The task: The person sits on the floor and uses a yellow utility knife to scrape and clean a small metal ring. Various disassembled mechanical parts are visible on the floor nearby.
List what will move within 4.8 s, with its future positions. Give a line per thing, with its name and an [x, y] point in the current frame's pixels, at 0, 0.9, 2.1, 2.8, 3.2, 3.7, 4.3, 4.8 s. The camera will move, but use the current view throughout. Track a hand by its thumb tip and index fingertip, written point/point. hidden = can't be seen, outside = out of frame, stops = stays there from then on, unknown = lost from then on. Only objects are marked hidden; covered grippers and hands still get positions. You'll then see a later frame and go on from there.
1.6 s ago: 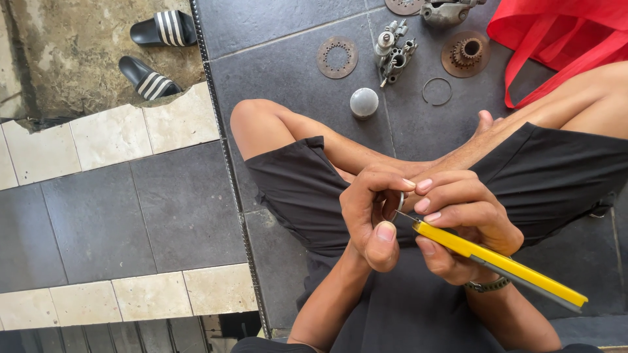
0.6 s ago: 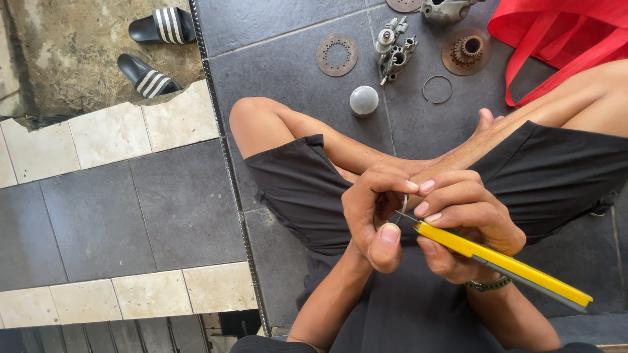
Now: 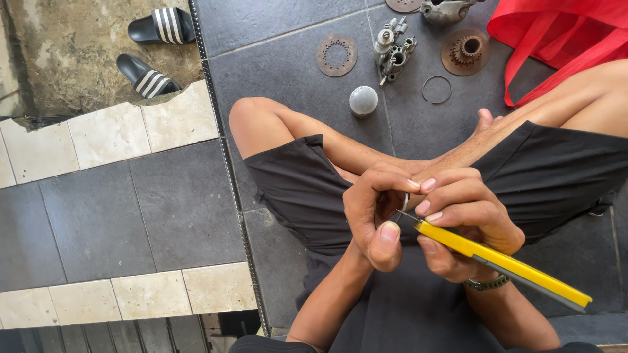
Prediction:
right hand: [426, 237]/[436, 222] [421, 231]/[432, 219] stops

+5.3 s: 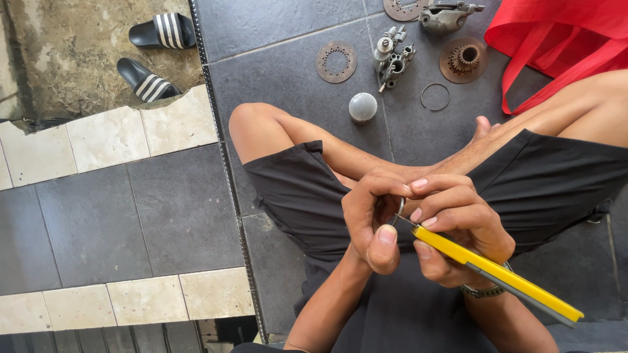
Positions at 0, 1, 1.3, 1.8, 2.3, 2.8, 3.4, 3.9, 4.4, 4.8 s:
yellow utility knife: [496, 272] [501, 272] [493, 268] [491, 269] [519, 260] [512, 263] [498, 271] [503, 268] [510, 263] [512, 263]
small metal ring: [395, 211] [394, 207] [397, 207] [396, 207] [395, 188] [391, 192] [388, 199] [381, 190] [388, 184] [396, 190]
left hand: [392, 229]/[406, 192] [393, 224]/[408, 191] [395, 225]/[408, 189] [392, 225]/[408, 192] [388, 211]/[399, 152] [383, 210]/[412, 176] [361, 194]/[411, 181] [367, 209]/[405, 169] [375, 203]/[408, 154] [383, 207]/[420, 165]
right hand: [419, 239]/[432, 225] [426, 238]/[437, 226] [417, 234]/[432, 222] [416, 234]/[429, 223] [452, 227]/[471, 210] [447, 227]/[465, 213] [431, 233]/[442, 221] [437, 234]/[448, 217] [444, 227]/[458, 211] [446, 227]/[461, 211]

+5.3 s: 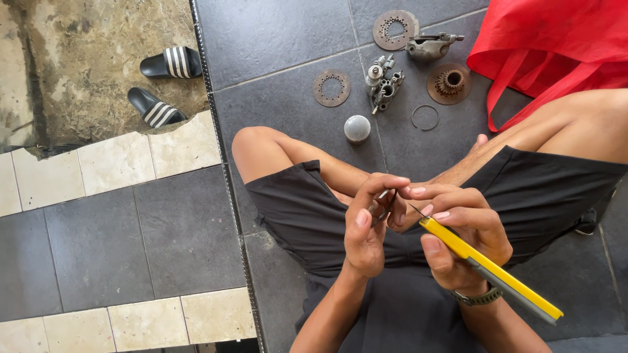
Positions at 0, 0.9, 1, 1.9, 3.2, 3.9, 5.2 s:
yellow utility knife: [491, 267] [490, 267] [490, 267] [487, 264] [481, 264] [495, 259] [507, 253]
small metal ring: [384, 206] [387, 204] [388, 204] [390, 200] [390, 205] [401, 199] [406, 195]
left hand: [365, 211]/[405, 183] [371, 212]/[408, 179] [372, 213]/[407, 179] [376, 211]/[407, 173] [378, 218]/[408, 180] [387, 209]/[415, 177] [391, 201]/[427, 174]
right hand: [432, 235]/[442, 221] [431, 236]/[442, 220] [431, 237]/[442, 219] [428, 234]/[439, 218] [422, 235]/[433, 220] [433, 231]/[444, 216] [450, 227]/[455, 211]

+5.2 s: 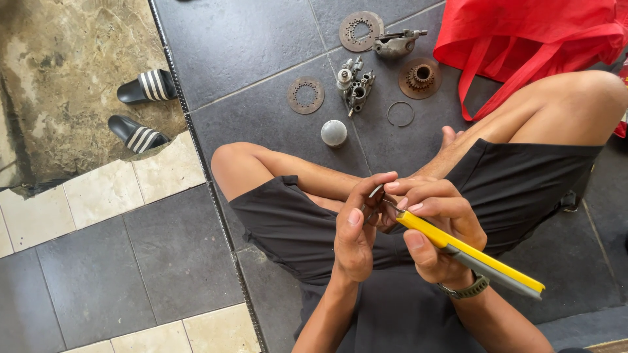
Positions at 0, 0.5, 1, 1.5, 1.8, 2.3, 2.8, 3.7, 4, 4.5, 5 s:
yellow utility knife: [469, 251] [469, 247] [466, 244] [545, 228] [481, 240] [464, 242] [442, 268] [431, 278] stops
small metal ring: [373, 201] [370, 204] [368, 204] [360, 198] [359, 204] [356, 208] [359, 214] [356, 219] stops
left hand: [356, 210]/[392, 177] [354, 209]/[391, 174] [350, 210]/[388, 172] [342, 197]/[374, 170] [346, 212]/[377, 176] [333, 203]/[377, 187] [333, 209]/[377, 195] [335, 210]/[374, 201] [337, 210]/[372, 201] stops
right hand: [414, 230]/[417, 214] [415, 231]/[418, 214] [410, 232]/[411, 212] [469, 215]/[469, 188] [417, 218]/[420, 200] [403, 225]/[410, 211] [387, 246]/[395, 229] [377, 248]/[387, 237] stops

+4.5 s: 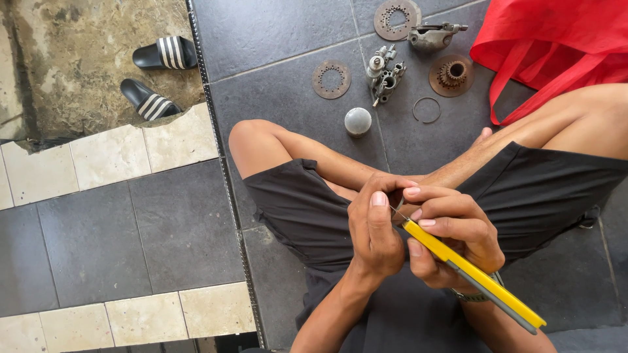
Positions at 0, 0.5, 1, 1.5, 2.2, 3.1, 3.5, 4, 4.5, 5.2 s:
left hand: [378, 194]/[413, 191] [380, 199]/[412, 192] [375, 198]/[411, 185] [383, 208]/[400, 163] [379, 199]/[412, 188] stops
right hand: [415, 238]/[428, 226] [413, 240]/[427, 227] [415, 240]/[431, 227] [424, 237]/[438, 222] [417, 237]/[431, 225] [402, 242]/[422, 226] [399, 238]/[421, 222] [399, 237]/[421, 222] [396, 238]/[417, 224] [403, 241]/[423, 228]

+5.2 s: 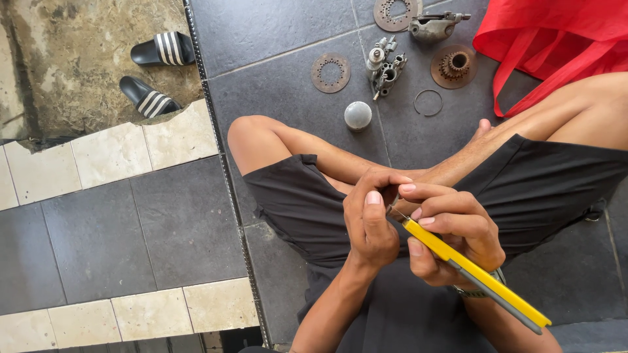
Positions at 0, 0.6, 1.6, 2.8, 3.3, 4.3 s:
yellow utility knife: [475, 272] [470, 267] [472, 272] [480, 273] [482, 275] [493, 261]
left hand: [376, 193]/[410, 180] [377, 191]/[409, 179] [375, 193]/[407, 185] [387, 194]/[417, 186] [388, 196]/[419, 190] [382, 188]/[417, 179]
right hand: [402, 238]/[422, 225] [398, 234]/[419, 219] [414, 236]/[427, 223] [421, 235]/[437, 224] [424, 239]/[440, 228] [417, 236]/[435, 221]

